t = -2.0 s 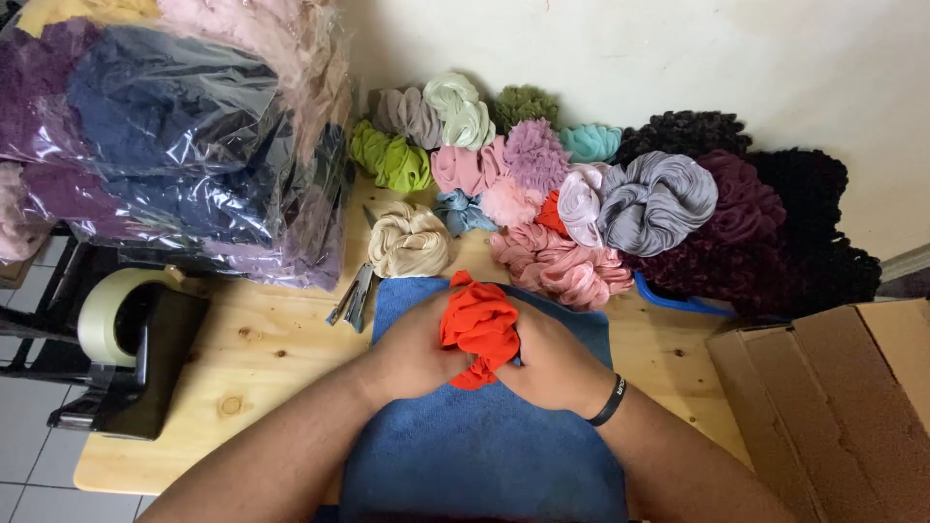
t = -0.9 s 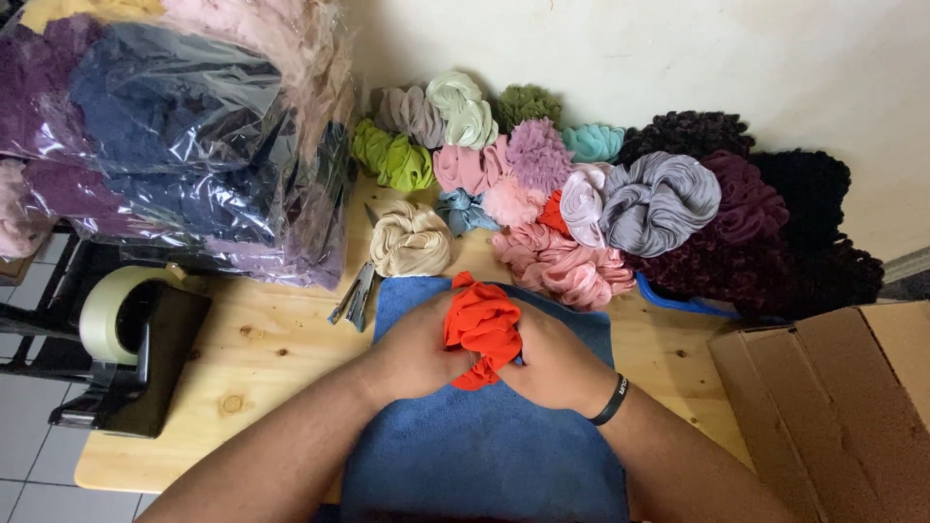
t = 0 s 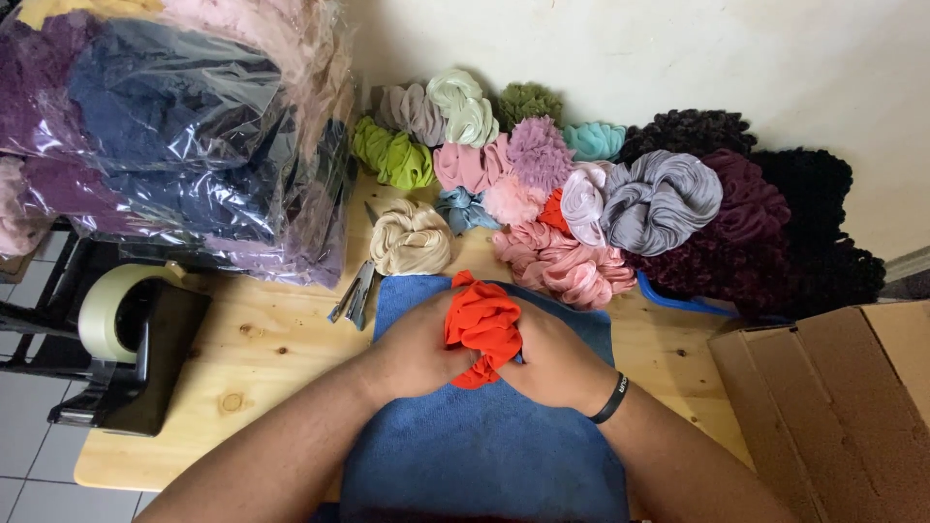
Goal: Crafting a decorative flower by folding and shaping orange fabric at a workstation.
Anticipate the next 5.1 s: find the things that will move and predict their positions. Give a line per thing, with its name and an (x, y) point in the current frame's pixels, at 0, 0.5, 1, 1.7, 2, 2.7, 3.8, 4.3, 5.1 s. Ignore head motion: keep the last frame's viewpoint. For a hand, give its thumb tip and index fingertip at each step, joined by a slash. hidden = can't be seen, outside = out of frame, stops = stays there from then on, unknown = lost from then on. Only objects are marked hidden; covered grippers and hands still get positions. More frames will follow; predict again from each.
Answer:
orange fabric scrunchie: (481, 328) (482, 327) (484, 330) (481, 328) (472, 316) (460, 314) (473, 328) stops
black thread snips: (519, 357) (517, 360) (516, 353) (515, 344) (515, 341) (523, 328) stops
left hand: (489, 347)/(500, 299) (497, 348)/(507, 294) (501, 357)/(507, 293) (495, 346)/(497, 293) (488, 332)/(485, 282) (475, 313)/(475, 278) (477, 345)/(478, 288) (480, 342)/(485, 286) (483, 340)/(482, 293)
right hand: (483, 346)/(471, 308) (474, 344)/(466, 311) (474, 342)/(465, 316) (472, 344)/(462, 316) (485, 345)/(480, 289) (497, 333)/(489, 309) (493, 328)/(494, 320) (497, 326)/(501, 328) (499, 328)/(502, 333)

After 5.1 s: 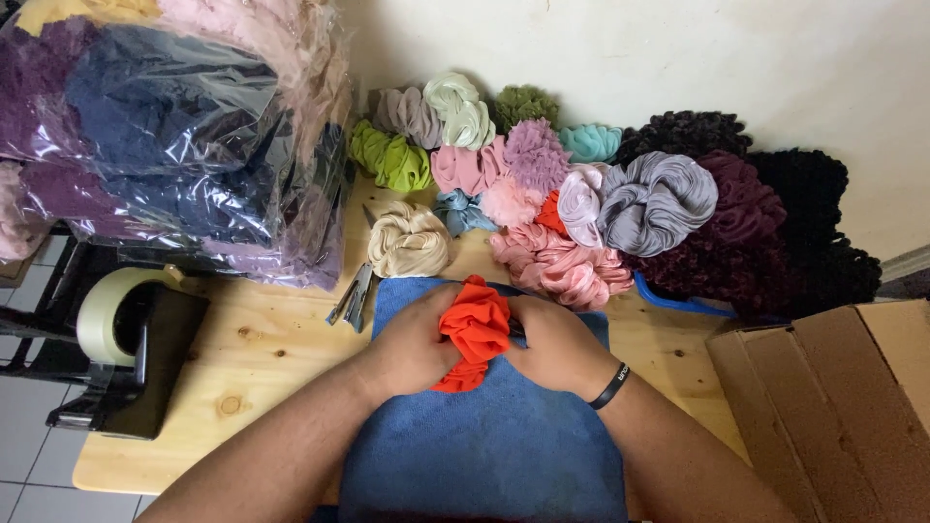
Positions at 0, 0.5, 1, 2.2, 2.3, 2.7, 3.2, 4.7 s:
left hand: (481, 341)/(479, 294) (485, 343)/(484, 294) (484, 343)/(484, 295) (485, 343)/(491, 297) (487, 344)/(492, 298) (485, 347)/(489, 301) (489, 348)/(495, 303) (485, 350)/(494, 307)

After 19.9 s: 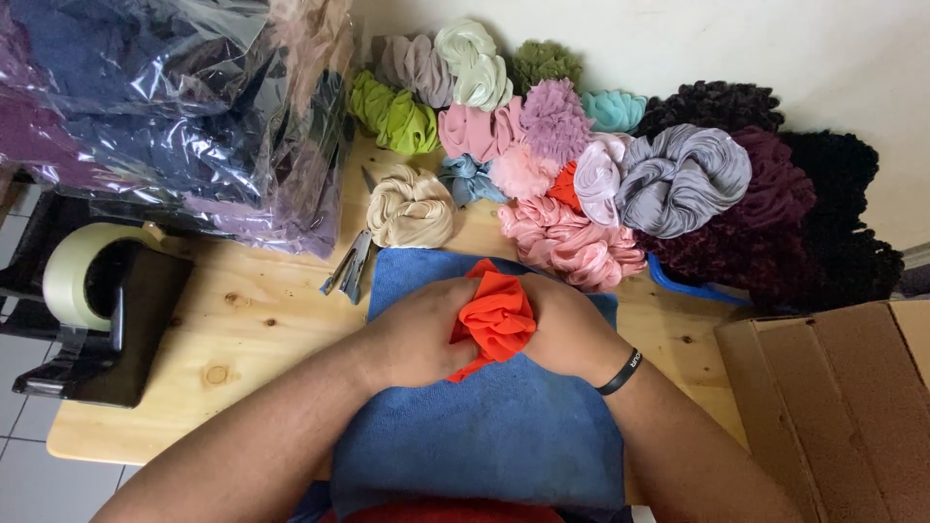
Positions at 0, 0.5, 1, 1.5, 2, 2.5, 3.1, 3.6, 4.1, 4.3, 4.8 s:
orange fabric scrunchie: (494, 317) (494, 317) (494, 316) (494, 317) (495, 317) (496, 316) (490, 315) (487, 313) (483, 321) (483, 323) (474, 334)
black thread snips: hidden hidden hidden hidden hidden hidden (537, 297) (538, 278) (529, 306) (523, 301) (529, 311)
left hand: (491, 343)/(509, 302) (491, 343)/(508, 302) (488, 343)/(505, 302) (491, 342)/(509, 303) (493, 344)/(510, 299) (491, 346)/(509, 301) (504, 338)/(511, 290) (480, 334)/(502, 281) (487, 332)/(494, 273) (491, 342)/(504, 270) (495, 329)/(503, 264)
right hand: (495, 315)/(506, 321) (494, 316)/(506, 321) (495, 317)/(505, 321) (493, 317)/(503, 321) (494, 315)/(503, 317) (496, 314)/(503, 318) (509, 295)/(498, 272) (532, 286)/(522, 261) (501, 305)/(486, 295) (509, 299)/(485, 288) (497, 314)/(494, 294)

